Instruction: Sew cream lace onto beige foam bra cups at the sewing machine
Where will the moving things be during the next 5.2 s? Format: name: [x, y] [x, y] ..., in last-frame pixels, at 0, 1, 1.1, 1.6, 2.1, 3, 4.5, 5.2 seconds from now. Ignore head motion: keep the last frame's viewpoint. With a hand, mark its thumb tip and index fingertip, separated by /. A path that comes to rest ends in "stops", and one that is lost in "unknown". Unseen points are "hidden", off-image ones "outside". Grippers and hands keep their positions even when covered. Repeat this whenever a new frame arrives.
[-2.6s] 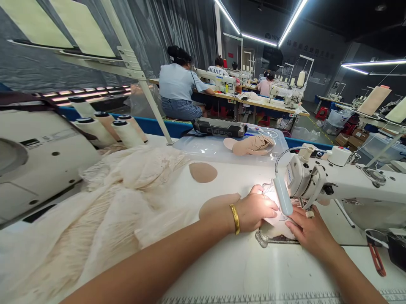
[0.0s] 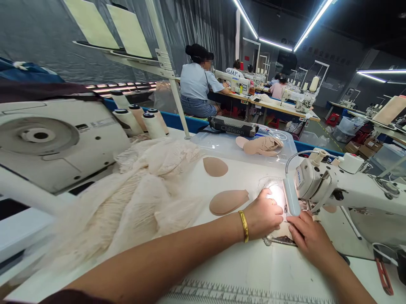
lace-covered beige bra cup: [275, 198] [275, 189] stops
cream lace piece: hidden [181, 220] [196, 209] [251, 237] [251, 248] [247, 248] [261, 226] [274, 224]
beige foam bra cup: hidden hidden hidden hidden hidden [214, 165] [264, 226] [277, 230]
left hand: [278, 225]/[274, 224] [180, 205]/[178, 213] [189, 204]/[192, 209] [247, 230]/[239, 225] [256, 245]/[248, 242] [239, 165]/[236, 158] [254, 239]/[249, 238] [270, 227]/[265, 234]
right hand: [293, 226]/[287, 225] [290, 240]/[284, 234] [284, 246]/[276, 242] [270, 233]/[267, 234] [274, 228]/[273, 242] [276, 219]/[271, 229] [275, 233]/[265, 237] [294, 233]/[282, 238]

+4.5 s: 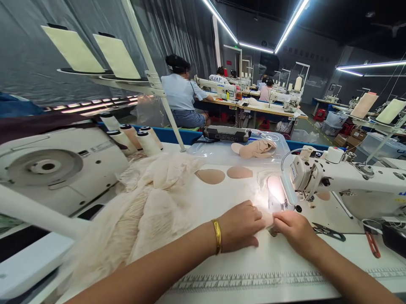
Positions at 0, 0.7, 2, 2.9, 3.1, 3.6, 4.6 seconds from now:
cream lace piece: [265, 220] [277, 216] [278, 213] [278, 207] [276, 204] [256, 227] [259, 238]
beige foam bra cup: [268, 220] [280, 221] [282, 217] [280, 214] [279, 208] [271, 228] [276, 236]
left hand: [261, 232]/[256, 231] [274, 220]/[270, 227] [280, 218]/[278, 216] unknown
right hand: [279, 224]/[271, 229] [295, 222]/[285, 227] [294, 218]/[285, 218] [294, 214]/[288, 217] [294, 214]/[287, 215] [274, 236]/[280, 213] [282, 236]/[289, 213]

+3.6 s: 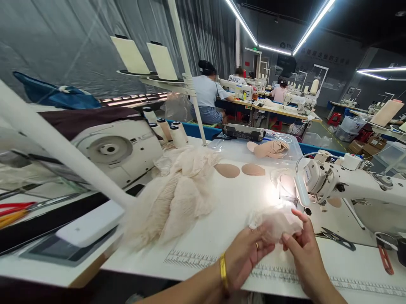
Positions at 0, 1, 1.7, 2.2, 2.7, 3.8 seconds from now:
cream lace piece: [266, 221] [269, 231] [280, 254] [284, 242] [288, 244] [293, 228]
beige foam bra cup: [280, 225] [286, 232] [292, 229] [291, 224] [291, 222] [294, 217]
left hand: [273, 227]/[275, 231] [276, 218]/[280, 218] [276, 241]/[279, 252] [280, 231]/[283, 238] [275, 225]/[282, 232] [278, 210]/[278, 216]
right hand: [283, 232]/[290, 212] [291, 233]/[298, 214] [300, 223]/[295, 230] [307, 217]/[298, 221] [309, 217]/[297, 215] [306, 223]/[300, 228]

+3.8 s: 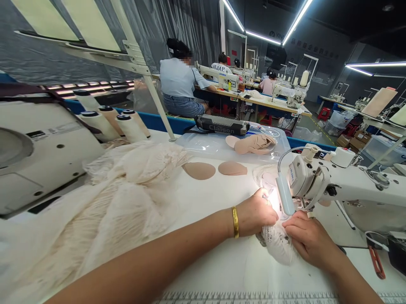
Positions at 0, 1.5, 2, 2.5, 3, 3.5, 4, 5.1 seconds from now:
cream lace piece: [278, 238] [290, 209] [285, 225] [282, 225] [284, 226] [288, 226] [288, 225] hidden
beige foam bra cup: [279, 225] [288, 208] [283, 220] [282, 220] [283, 220] [286, 220] [286, 219] hidden
right hand: [294, 231]/[285, 238] [288, 217]/[288, 217] [296, 221]/[283, 217] [296, 222]/[283, 212] [297, 220]/[284, 211] [299, 212]/[291, 212] [298, 216]/[291, 215] [293, 223]/[285, 224]

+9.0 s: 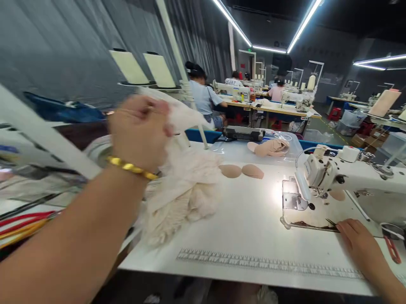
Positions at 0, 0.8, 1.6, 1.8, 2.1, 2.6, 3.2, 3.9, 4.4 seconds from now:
stack of beige foam cups: [252, 171] [252, 171] [252, 171] [252, 171] [252, 171] [252, 171] [252, 171] [253, 172] [262, 181]
cream lace piece: [178, 118] [260, 235] [252, 235] [243, 242] [248, 242] [270, 219] [264, 231] [264, 239] [266, 234]
beige foam bra cup: hidden hidden hidden hidden hidden hidden hidden [253, 170] [253, 161]
black thread snips: [335, 225] [283, 232] [283, 227] [290, 220] [290, 232] [315, 227] [341, 221] stops
left hand: [174, 101]/[204, 135] [280, 239]/[284, 201] [272, 230]/[277, 204] [272, 228]/[276, 215] [276, 230]/[279, 212] [241, 191]/[246, 177] [257, 248]/[268, 231] [257, 186]/[260, 181] [254, 159]/[254, 156]
right hand: [337, 229]/[334, 228] [286, 232]/[286, 239] [283, 229]/[279, 229] [288, 221]/[287, 220] [289, 232]/[287, 227] [309, 226]/[312, 226] [271, 234]/[268, 242] [283, 220]/[286, 226] [284, 210]/[285, 219]

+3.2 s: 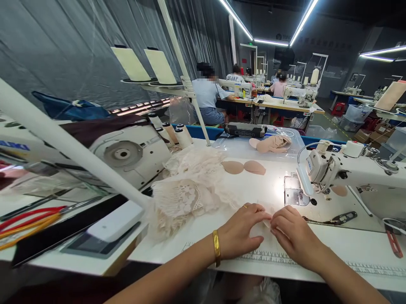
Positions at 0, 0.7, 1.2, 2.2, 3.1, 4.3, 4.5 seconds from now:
stack of beige foam cups: [254, 167] [255, 167] [262, 179] stops
cream lace piece: [266, 225] [266, 232] [269, 227] [284, 208] [291, 205] [292, 202] [292, 202]
beige foam bra cup: hidden [255, 165] [255, 156] [282, 205] [293, 208] [294, 204] [293, 204]
left hand: [260, 240]/[271, 224] [259, 181]/[262, 176] [257, 154]/[256, 152] [270, 204]/[270, 202] [285, 206]/[284, 210] unknown
right hand: [274, 227]/[271, 235] [285, 214]/[288, 220] [286, 204]/[287, 213] [299, 215]/[297, 213] [307, 210]/[298, 212] [306, 206]/[299, 206] [307, 206]/[301, 207]

